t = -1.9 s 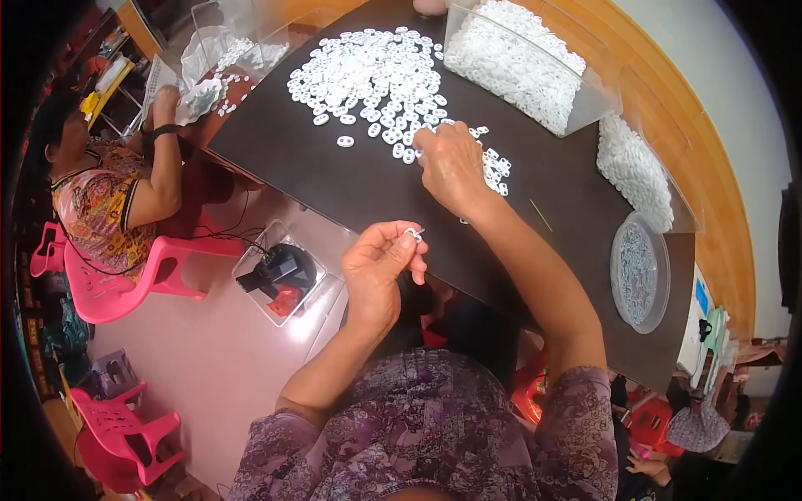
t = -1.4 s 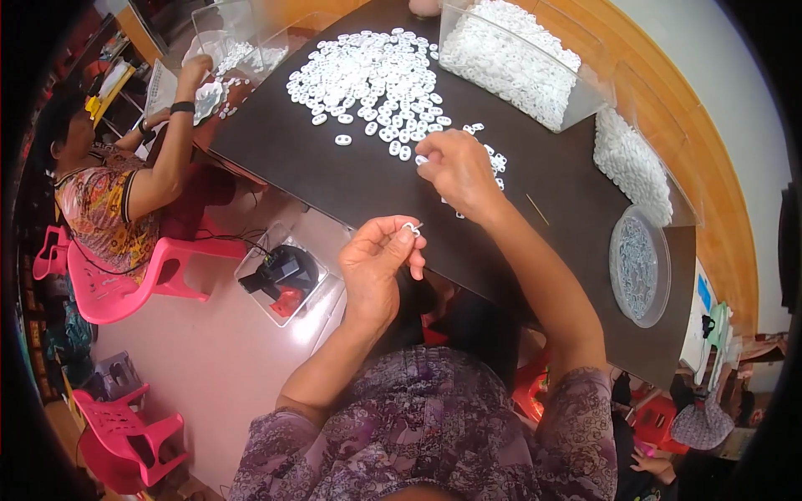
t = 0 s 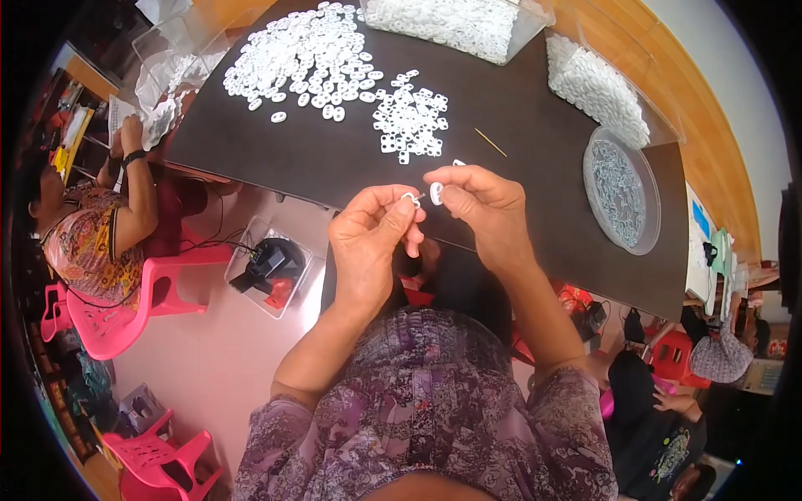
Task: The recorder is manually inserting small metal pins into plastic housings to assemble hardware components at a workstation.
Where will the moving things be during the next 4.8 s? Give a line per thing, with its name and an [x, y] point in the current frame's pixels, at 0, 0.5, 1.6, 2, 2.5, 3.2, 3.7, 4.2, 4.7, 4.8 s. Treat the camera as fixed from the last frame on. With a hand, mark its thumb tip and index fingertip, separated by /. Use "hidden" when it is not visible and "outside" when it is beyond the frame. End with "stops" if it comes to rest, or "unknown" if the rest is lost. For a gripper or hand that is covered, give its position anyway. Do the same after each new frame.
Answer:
white oval plastic housing: [436, 193] [428, 193] [419, 196] [412, 197] [408, 199] [406, 196] [408, 197] [411, 192] [407, 198] [405, 199]
left hand: [407, 198]/[414, 195] [408, 203]/[412, 199] [404, 205]/[407, 202] [403, 207]/[409, 201] [402, 207]/[403, 191] [397, 195]/[402, 187] [397, 195]/[401, 187] stops
right hand: [443, 192]/[435, 183] [438, 191]/[430, 179] [430, 193]/[421, 185] [422, 198]/[416, 187] [420, 199]/[414, 190] [414, 212]/[413, 190] [412, 212]/[413, 183] [411, 209]/[419, 177] [404, 215]/[416, 185] [402, 215]/[414, 186]

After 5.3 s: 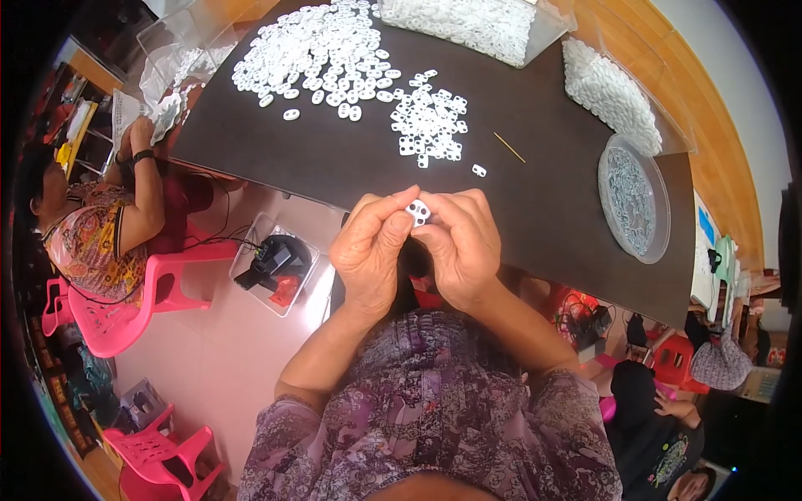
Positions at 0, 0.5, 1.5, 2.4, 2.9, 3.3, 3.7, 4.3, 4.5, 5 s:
white oval plastic housing: [419, 210] [411, 212] [410, 229] hidden hidden hidden hidden hidden hidden hidden
small white plastic insert: [479, 170] [479, 170] [479, 170] [479, 170] hidden hidden hidden hidden hidden [460, 207]
left hand: [409, 213]/[410, 191] [399, 216]/[403, 198] [399, 227]/[400, 214] [432, 186]/[433, 173] [474, 176]/[487, 165] [475, 173]/[480, 171] [444, 201]/[438, 200] [384, 181]/[386, 178] [399, 181]/[403, 174] [455, 203]/[452, 197]
right hand: [411, 226]/[428, 194] [405, 225]/[419, 196] [400, 234]/[417, 212] [663, 133]/[667, 131] [676, 93]/[676, 84] [607, 138]/[609, 128] [431, 108]/[427, 103] [433, 83]/[430, 78] [494, 106]/[491, 100] [622, 192]/[620, 185]

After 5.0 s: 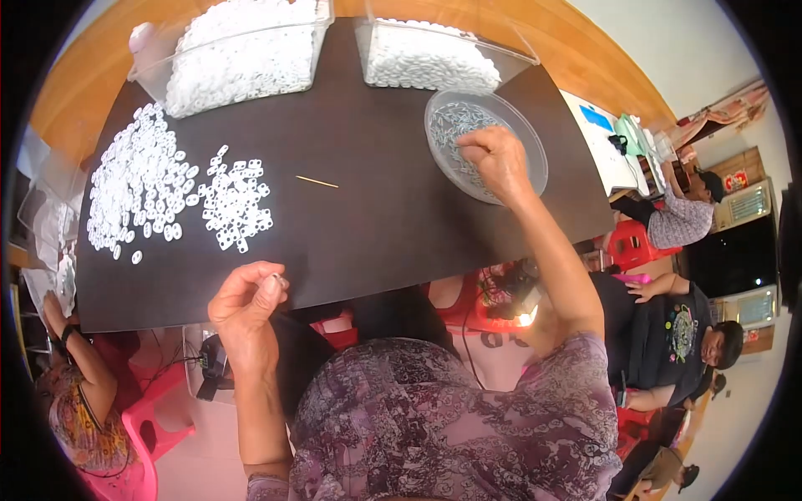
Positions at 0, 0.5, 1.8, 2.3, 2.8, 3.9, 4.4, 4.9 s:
small white plastic insert: [278, 281] hidden [308, 275] [308, 274] [302, 275] [278, 280] [261, 281] [259, 292]
small metal pin: hidden hidden hidden hidden hidden hidden [279, 266] [272, 284]
left hand: [275, 277]/[274, 270] [308, 277]/[308, 274] [303, 272]/[306, 271] [304, 269]/[307, 268] [303, 271]/[304, 266] [281, 278]/[285, 270] [265, 281]/[268, 271] [265, 290]/[268, 280]
right hand: [467, 149]/[462, 143] [460, 152]/[458, 149] [468, 149]/[470, 151] [469, 150]/[465, 142] [443, 149]/[441, 141] [313, 199]/[315, 197] [289, 263]/[283, 254] [277, 283]/[272, 266]

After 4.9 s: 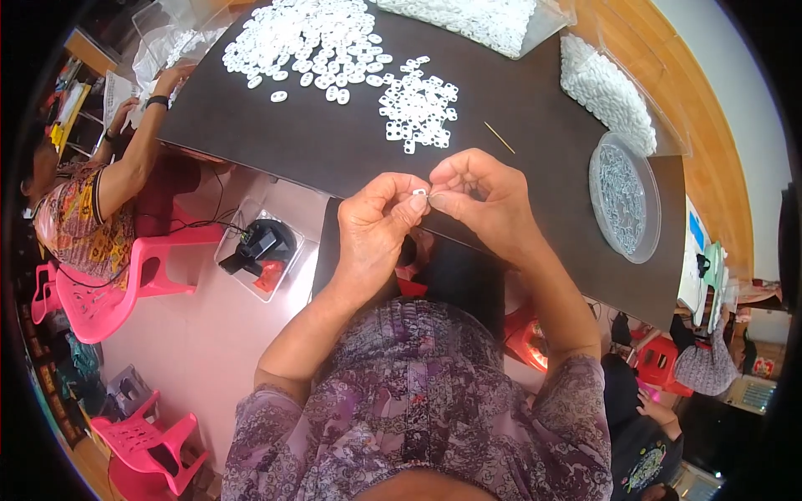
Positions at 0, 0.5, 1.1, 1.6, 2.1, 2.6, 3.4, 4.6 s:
small white plastic insert: [419, 193] [408, 191] [357, 169] [324, 168] [332, 160] [366, 164] [386, 179] [386, 168]
small metal pin: [427, 194] [400, 181] [368, 165] [334, 164] [343, 157] [378, 163] [397, 176] hidden
white oval plastic housing: [343, 96] [343, 96] [343, 96] [340, 96] [363, 141] [392, 164] [406, 167] [404, 163]
left hand: [424, 195]/[427, 188] [412, 194]/[411, 185] [358, 169]/[362, 162] [325, 167]/[331, 160] [333, 161]/[339, 154] [366, 166]/[373, 158] [389, 182]/[393, 173] [391, 168]/[396, 164]
right hand: [434, 196]/[438, 179] [421, 189]/[422, 176] [382, 128]/[384, 130] [347, 97]/[358, 93] [375, 137]/[370, 128] [398, 166]/[390, 157] [420, 165]/[407, 152] [418, 161]/[409, 150]

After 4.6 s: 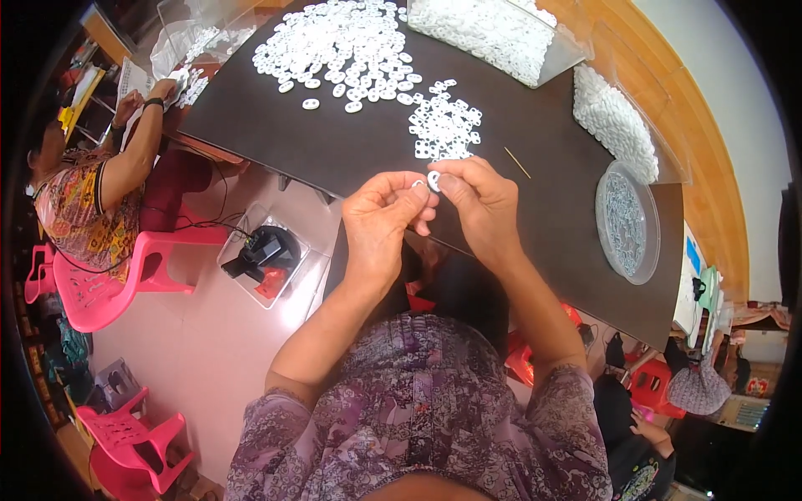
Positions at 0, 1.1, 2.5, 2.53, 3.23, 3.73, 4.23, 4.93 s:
small white plastic insert: [417, 184] [321, 198] [461, 226] [462, 226] [457, 207] [450, 208] [451, 212] [427, 199]
small metal pin: hidden hidden hidden hidden [468, 204] [459, 206] [450, 202] [437, 197]
white oval plastic housing: [434, 180] [482, 175] stops
left hand: [422, 184]/[426, 181] [320, 199]/[323, 187] [464, 230]/[466, 226] [463, 230]/[466, 225] [460, 211]/[462, 199] [451, 213]/[454, 199] [445, 215]/[450, 202] [427, 202]/[431, 190]
right hand: [447, 180]/[440, 169] [396, 240]/[398, 231] [479, 224]/[478, 213] [479, 225]/[477, 213] [477, 204]/[479, 190] [467, 206]/[471, 189] [458, 211]/[460, 197] [492, 176]/[496, 167]

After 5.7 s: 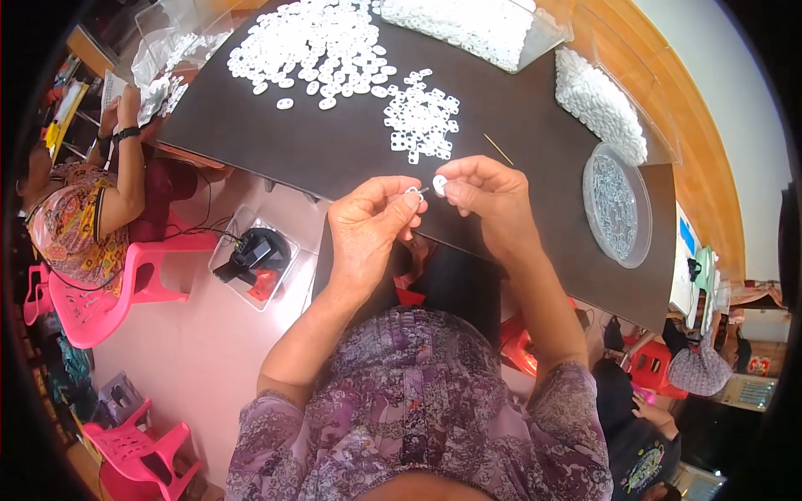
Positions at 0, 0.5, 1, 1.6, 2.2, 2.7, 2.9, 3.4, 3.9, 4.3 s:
small white plastic insert: [408, 195] [411, 196] [408, 197] [411, 197] [410, 200] [417, 200] [419, 200] [418, 199] [424, 201] [426, 203]
white oval plastic housing: [440, 185] [431, 187] [426, 186] [418, 192] [416, 195] [423, 197] [423, 195] [422, 196] [427, 196] [428, 198]
right hand: [449, 188]/[444, 172] [441, 188]/[437, 176] [437, 187]/[435, 174] [429, 193]/[427, 183] [434, 200]/[426, 187] [436, 205]/[430, 187] [437, 201]/[432, 187] [424, 217]/[427, 187] [427, 212]/[433, 184] [426, 211]/[434, 186]

